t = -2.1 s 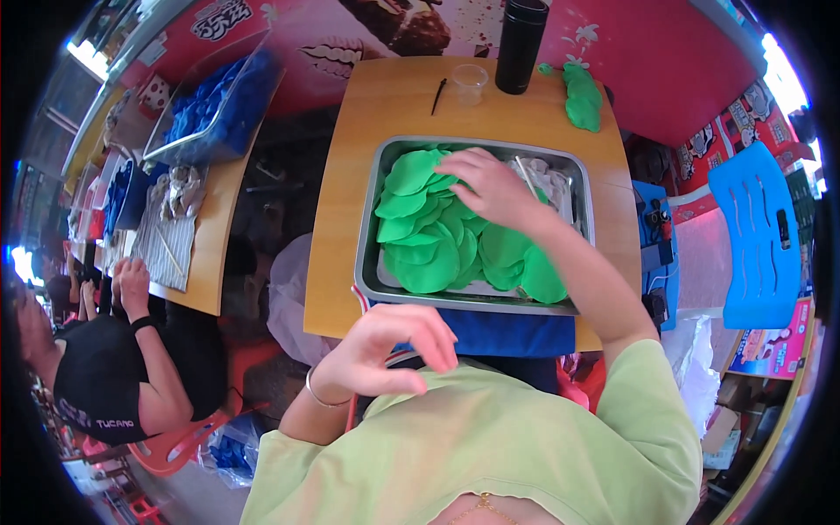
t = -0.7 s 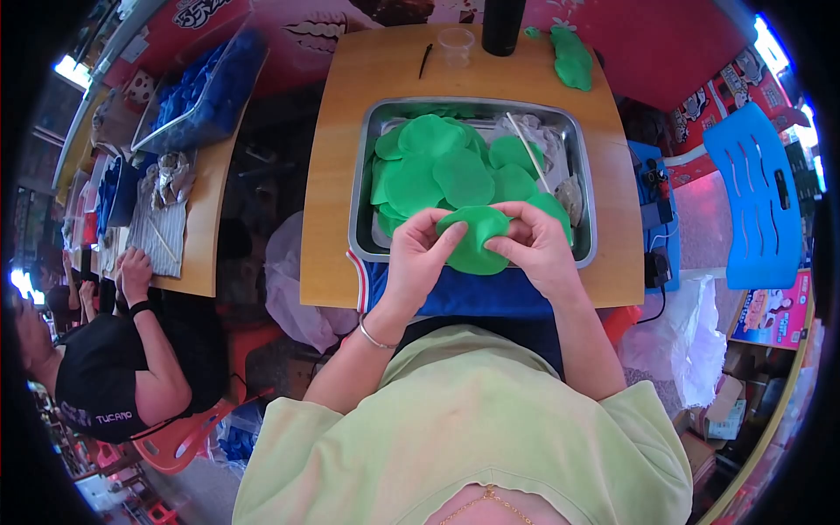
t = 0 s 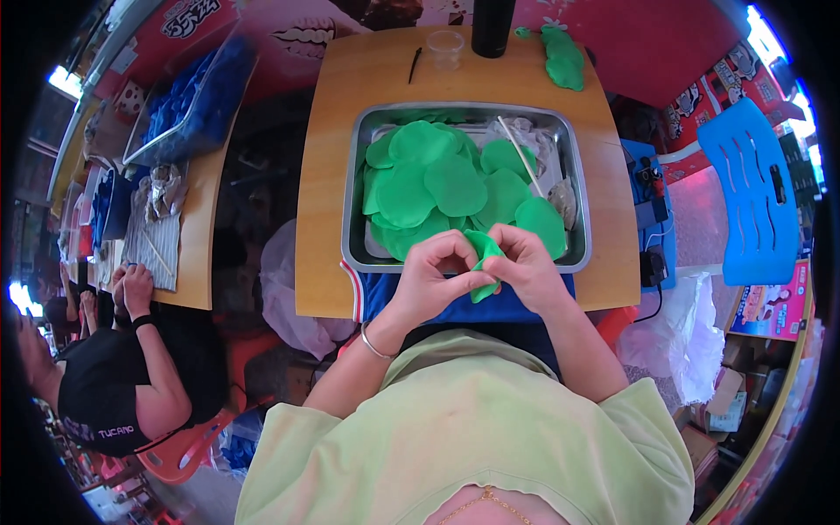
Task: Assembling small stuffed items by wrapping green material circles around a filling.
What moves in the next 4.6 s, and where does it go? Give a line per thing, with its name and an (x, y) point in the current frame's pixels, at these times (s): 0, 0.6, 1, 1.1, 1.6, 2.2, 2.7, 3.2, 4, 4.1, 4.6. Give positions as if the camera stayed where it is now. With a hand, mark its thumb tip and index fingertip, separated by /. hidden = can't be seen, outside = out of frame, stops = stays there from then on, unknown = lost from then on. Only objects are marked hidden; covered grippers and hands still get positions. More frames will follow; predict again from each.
green fabric circle: (483, 262) (454, 230) (438, 229) (438, 231) (447, 235) (472, 283) (465, 278) (459, 233) (494, 228) (496, 221) (496, 220)
crumpled grey-beige filling: (563, 203) (562, 202) (562, 201) (563, 178) (577, 216) (514, 230) (505, 234) (529, 214) (531, 230) stops
left hand: (493, 278)/(476, 265) (447, 243)/(445, 241) (444, 237)/(435, 237) (444, 237)/(435, 237) (442, 235)/(439, 233) (471, 235)/(487, 230) (476, 221)/(479, 230) (454, 215)/(460, 212) (481, 230)/(479, 227) (487, 230)/(484, 228) (484, 250)/(489, 239)
right hand: (486, 253)/(497, 253) (563, 187)/(565, 168) (576, 193)/(577, 181) (583, 178)/(584, 169) (581, 177)/(556, 161) (526, 185)/(512, 180) (514, 218)/(510, 199) (535, 222)/(533, 204) (516, 242)/(517, 224) (507, 237)/(513, 220) (497, 235)/(513, 216)

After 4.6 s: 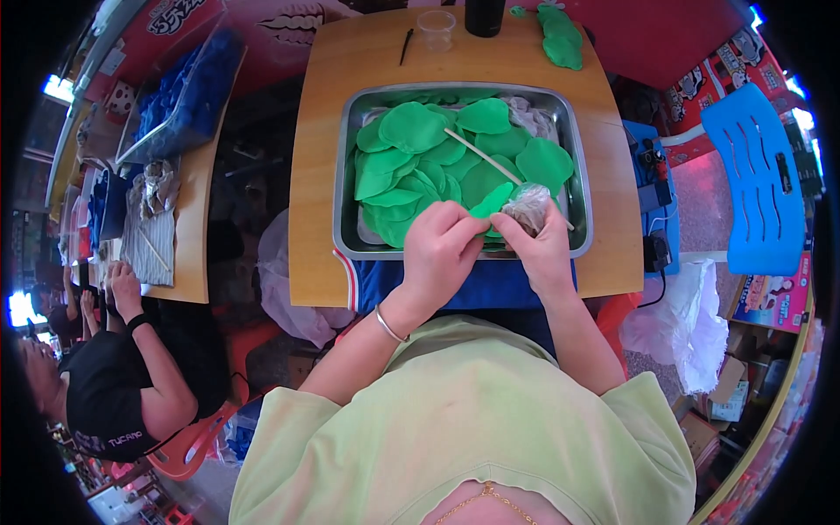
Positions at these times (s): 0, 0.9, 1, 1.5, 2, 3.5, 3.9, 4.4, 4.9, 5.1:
green fabric circle: (491, 203) (478, 216) (476, 220) (475, 220) (472, 214) (482, 208) (473, 198) (481, 206) (477, 199) (477, 200)
crumpled grey-beige filling: (528, 209) (522, 207) (517, 208) (512, 210) (502, 225) (513, 217) (502, 229) (515, 217) (503, 220) (511, 212)
left hand: (479, 234)/(484, 224) (490, 234)/(481, 226) (488, 235)/(478, 231) (475, 219)/(471, 214) (479, 221)/(476, 217) (490, 220)/(484, 215) (482, 211)/(475, 205) (489, 223)/(484, 216) (480, 212)/(473, 207) (487, 220)/(481, 212)
right hand: (493, 219)/(510, 199) (493, 226)/(503, 198) (494, 230)/(500, 208) (497, 227)/(503, 211) (492, 229)/(499, 218) (506, 214)/(514, 200) (494, 225)/(499, 210) (501, 210)/(508, 191) (495, 220)/(492, 197) (500, 210)/(500, 188)

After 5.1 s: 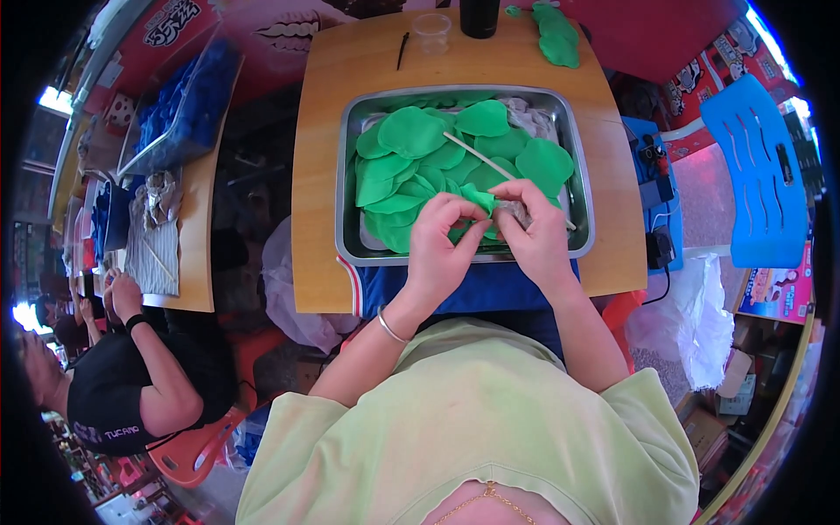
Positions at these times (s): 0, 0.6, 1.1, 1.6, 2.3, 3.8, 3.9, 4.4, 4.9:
green fabric circle: (478, 203) (477, 210) (481, 212) (472, 219) (482, 249) (472, 253) (473, 254) (475, 259) (477, 260)
crumpled grey-beige filling: (512, 214) (506, 221) (514, 214) (512, 223) (508, 237) (477, 220) (478, 217) (503, 240) (504, 232)
left hand: (488, 223)/(482, 215) (482, 210)/(475, 207) (491, 229)/(483, 221) (481, 224)/(475, 217) (485, 246)/(478, 222) (483, 248)/(470, 213) (483, 250)/(470, 216) (481, 259)/(474, 227) (469, 228)/(476, 218)
right hand: (501, 212)/(500, 191) (504, 226)/(500, 201) (504, 215)/(511, 200) (499, 223)/(493, 208) (504, 243)/(503, 220) (515, 243)/(483, 226) (518, 242)/(487, 233) (524, 247)/(515, 226) (506, 233)/(510, 215)

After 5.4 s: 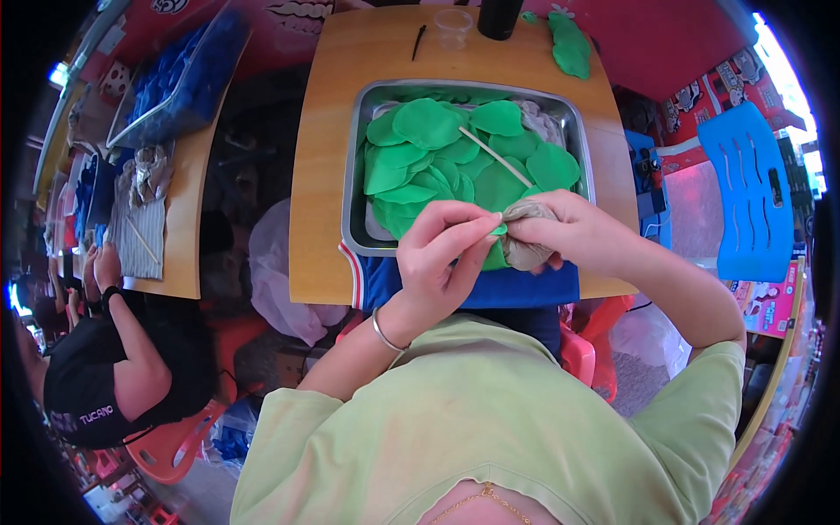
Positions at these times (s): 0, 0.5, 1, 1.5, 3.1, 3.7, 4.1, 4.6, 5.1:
green fabric circle: (495, 249) (487, 261) (499, 258) (491, 253) (489, 252) (479, 251) (475, 237) (478, 245) (481, 239)
crumpled grey-beige filling: (528, 236) (519, 238) (530, 245) (523, 236) (517, 231) (507, 233) (520, 253) (502, 235) (513, 221)
left hand: (493, 228)/(503, 213) (486, 205)/(492, 202) (498, 228)/(508, 213) (484, 200)/(486, 192) (487, 203)/(490, 197) (480, 182)/(494, 189) (503, 226)/(508, 213) (480, 179)/(489, 191) (481, 186)/(486, 188)
right hand: (514, 236)/(511, 239) (532, 245)/(518, 220) (524, 250)/(515, 223) (525, 240)/(524, 217) (515, 238)/(519, 222) (518, 238)/(511, 211) (504, 246)/(508, 250) (513, 239)/(512, 223) (508, 246)/(502, 193)

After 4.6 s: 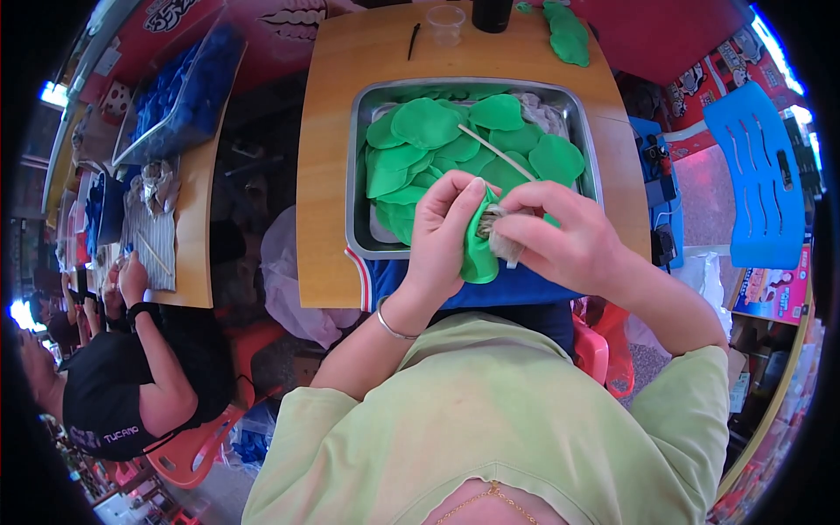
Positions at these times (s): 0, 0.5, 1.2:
left hand: (476, 178)/(487, 189) (478, 185)/(482, 187) (486, 205)/(489, 198)
right hand: (514, 238)/(509, 222) (507, 246)/(497, 191) (499, 226)/(512, 210)

